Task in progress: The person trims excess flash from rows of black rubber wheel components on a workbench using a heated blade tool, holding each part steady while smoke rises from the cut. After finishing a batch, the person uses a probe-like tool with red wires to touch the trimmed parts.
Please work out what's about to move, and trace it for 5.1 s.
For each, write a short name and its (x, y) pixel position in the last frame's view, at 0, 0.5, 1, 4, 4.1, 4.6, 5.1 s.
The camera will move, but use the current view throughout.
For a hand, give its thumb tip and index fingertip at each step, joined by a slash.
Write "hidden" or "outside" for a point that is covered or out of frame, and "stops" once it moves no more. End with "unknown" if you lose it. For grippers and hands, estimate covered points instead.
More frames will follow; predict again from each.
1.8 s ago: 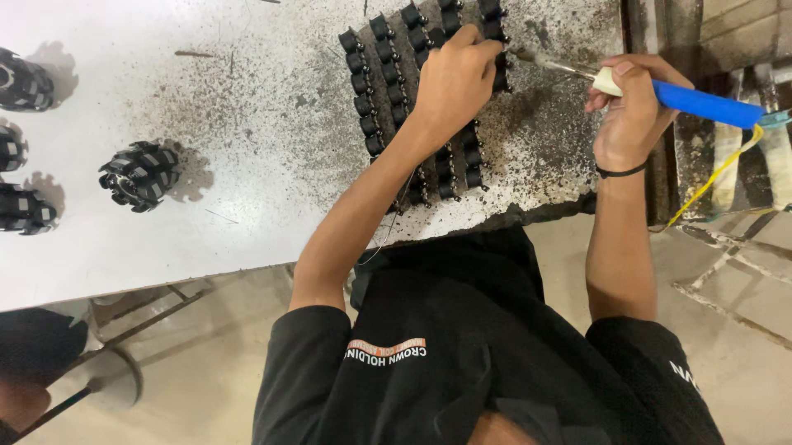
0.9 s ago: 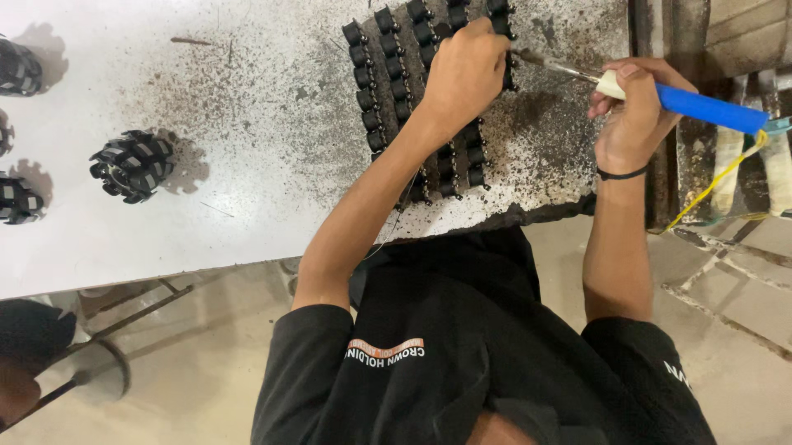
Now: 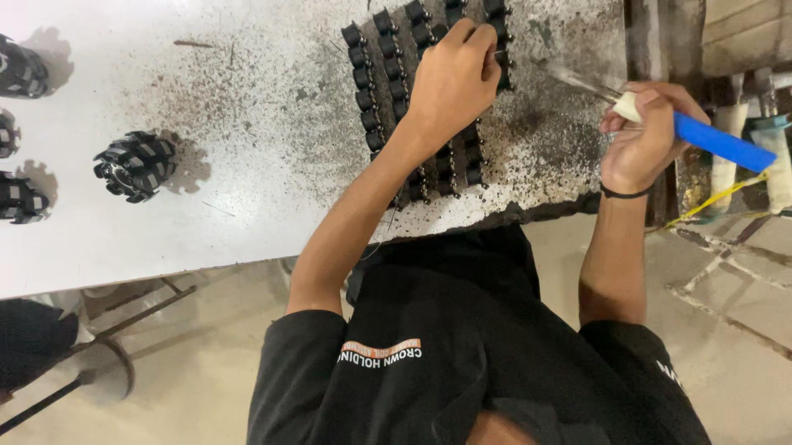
blue-handled soldering iron: (666, 120) (640, 129) (646, 129) hidden hidden hidden outside
thin solder wire: (396, 206) (393, 225) hidden hidden hidden hidden hidden
left hand: (490, 59)/(491, 51) (496, 79)/(504, 73) (499, 86)/(502, 81) (302, 230)/(297, 228) (306, 229)/(301, 228) (302, 222)/(299, 218) (297, 206)/(295, 203)
right hand: (654, 91)/(642, 91) (628, 106)/(620, 104) (638, 105)/(625, 107) unknown

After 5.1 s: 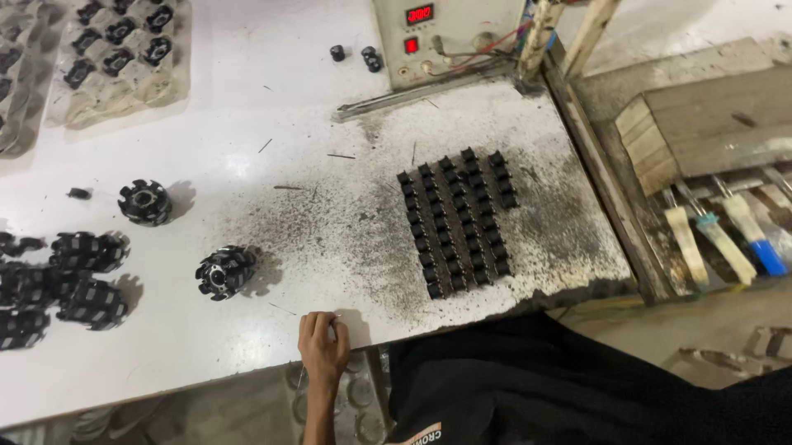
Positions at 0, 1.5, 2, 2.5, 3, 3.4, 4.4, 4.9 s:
white test probe with red wires: hidden (589, 248) (569, 191) (557, 189) (550, 175) (542, 162) (535, 149) (500, 145)
left hand: (334, 321)/(333, 318) (322, 328)/(322, 326) (322, 331)/(322, 330) (331, 328)/(328, 324) (325, 330)/(324, 325) (324, 326)/(321, 325) (322, 324)/(320, 324) (328, 339)/(325, 337)
right hand: (694, 109)/(682, 96) (603, 252)/(576, 235) (555, 199)/(558, 191) (545, 193)/(544, 186) (540, 180)/(538, 172) (540, 159)/(543, 161) (532, 151)/(534, 151) (498, 139)/(501, 142)

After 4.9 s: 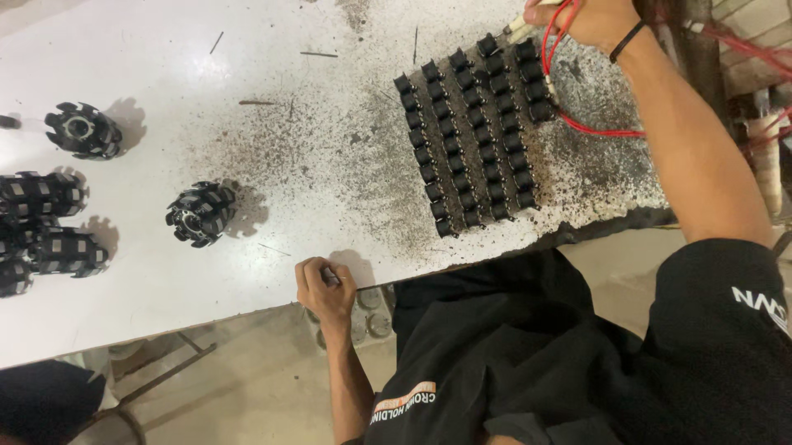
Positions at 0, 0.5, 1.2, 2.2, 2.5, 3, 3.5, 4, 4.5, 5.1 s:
white test probe with red wires: (528, 21) (543, 29) (550, 49) (566, 93) (571, 103) (561, 113) (568, 139) (577, 158) (591, 183) (556, 190)
left hand: (332, 265)/(327, 264) (335, 259)/(329, 260) (332, 258)/(327, 259) (322, 254)/(320, 252) (326, 250)/(320, 257) (328, 248)/(323, 254) (320, 254)/(315, 256) stops
right hand: (527, 11)/(529, 15) (531, 36)/(535, 26) (542, 57)/(546, 48) (552, 101)/(556, 94) (561, 111)/(565, 100) (549, 120)/(550, 107) (555, 144)/(556, 135) (563, 166)/(562, 154) (580, 192)/(582, 179) (546, 204)/(545, 189)

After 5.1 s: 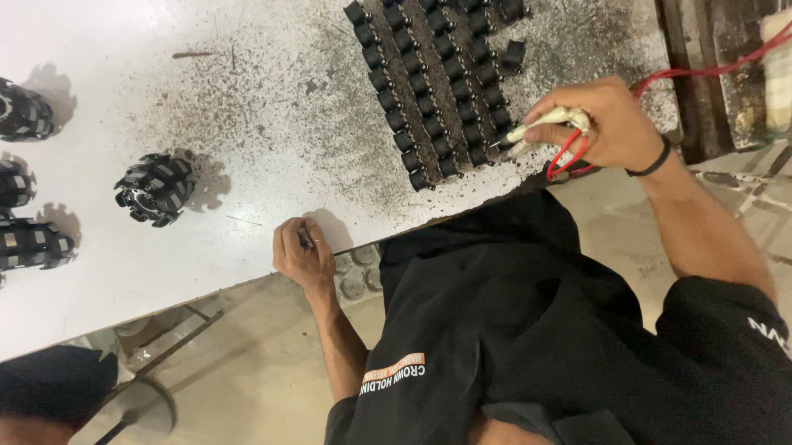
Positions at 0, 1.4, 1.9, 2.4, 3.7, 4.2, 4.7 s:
white test probe with red wires: (542, 125) (528, 74) (534, 61) (531, 28) outside outside outside
right hand: (531, 141)/(530, 124) (514, 92)/(519, 73) (518, 78)/(523, 58) (514, 44)/(525, 26) outside outside outside

